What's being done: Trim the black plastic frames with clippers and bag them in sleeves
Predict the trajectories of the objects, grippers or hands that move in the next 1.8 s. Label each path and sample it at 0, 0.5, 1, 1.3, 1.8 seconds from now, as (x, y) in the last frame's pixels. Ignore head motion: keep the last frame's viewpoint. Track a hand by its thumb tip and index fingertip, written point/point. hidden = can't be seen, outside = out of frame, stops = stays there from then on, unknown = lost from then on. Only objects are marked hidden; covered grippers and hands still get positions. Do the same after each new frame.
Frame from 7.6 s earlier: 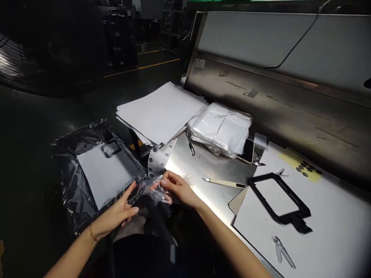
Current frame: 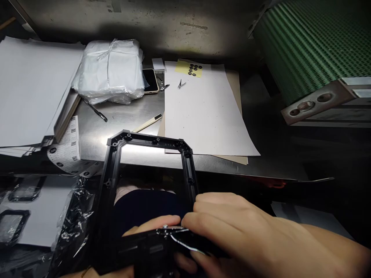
metal nail clippers: (181, 238) (181, 229) (177, 236) (174, 240) (177, 231)
right hand: (195, 254)/(192, 250) (198, 228)/(193, 228) (194, 255)/(188, 258) (189, 252)/(188, 254) (197, 248)/(189, 250)

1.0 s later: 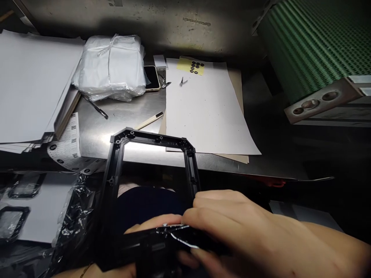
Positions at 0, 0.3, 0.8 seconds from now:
left hand: (174, 272)/(183, 217) outside/(184, 217) outside/(178, 216)
right hand: (198, 252)/(191, 255) (192, 249)/(191, 251) (201, 245)/(193, 247)

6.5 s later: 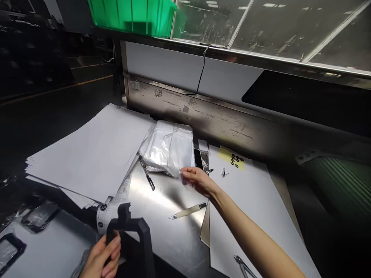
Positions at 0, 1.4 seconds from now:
black plastic frame: (129, 247) outside
clear plastic sleeve: (177, 154) outside
left hand: (124, 233)/(125, 239) outside
right hand: (181, 170)/(180, 174) outside

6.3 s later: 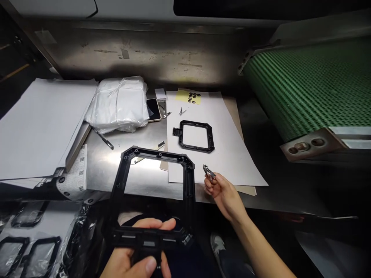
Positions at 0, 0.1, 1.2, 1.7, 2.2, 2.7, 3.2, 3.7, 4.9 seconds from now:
black plastic frame: (154, 199) (154, 201) (142, 226) (149, 232) (149, 236) (149, 233) (151, 231) (153, 229) (158, 212)
metal nail clippers: (209, 174) (212, 175) (192, 246) outside outside outside outside outside (171, 261)
left hand: (156, 256)/(163, 222) (155, 262)/(163, 224) outside/(157, 252) outside/(161, 263) outside/(159, 266) outside/(162, 257) outside/(162, 259) outside/(164, 264) (161, 272)/(161, 249)
right hand: (214, 174)/(206, 180) (217, 176)/(207, 181) (209, 272)/(203, 252) outside outside outside outside/(180, 276) outside (193, 275)/(187, 267)

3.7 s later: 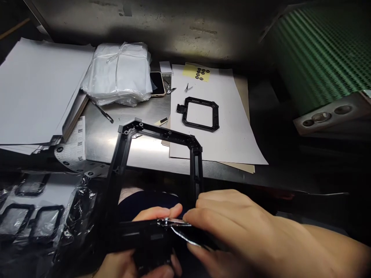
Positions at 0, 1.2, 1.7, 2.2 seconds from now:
black plastic frame: (157, 185) (163, 170) (160, 173) (157, 176)
metal nail clippers: (179, 227) (176, 209) (175, 214) (169, 216)
left hand: (172, 267)/(168, 213) (165, 219)/(165, 201) unknown
right hand: (193, 238)/(178, 228) (200, 220)/(193, 214) (186, 232)/(178, 219) (177, 231)/(177, 228)

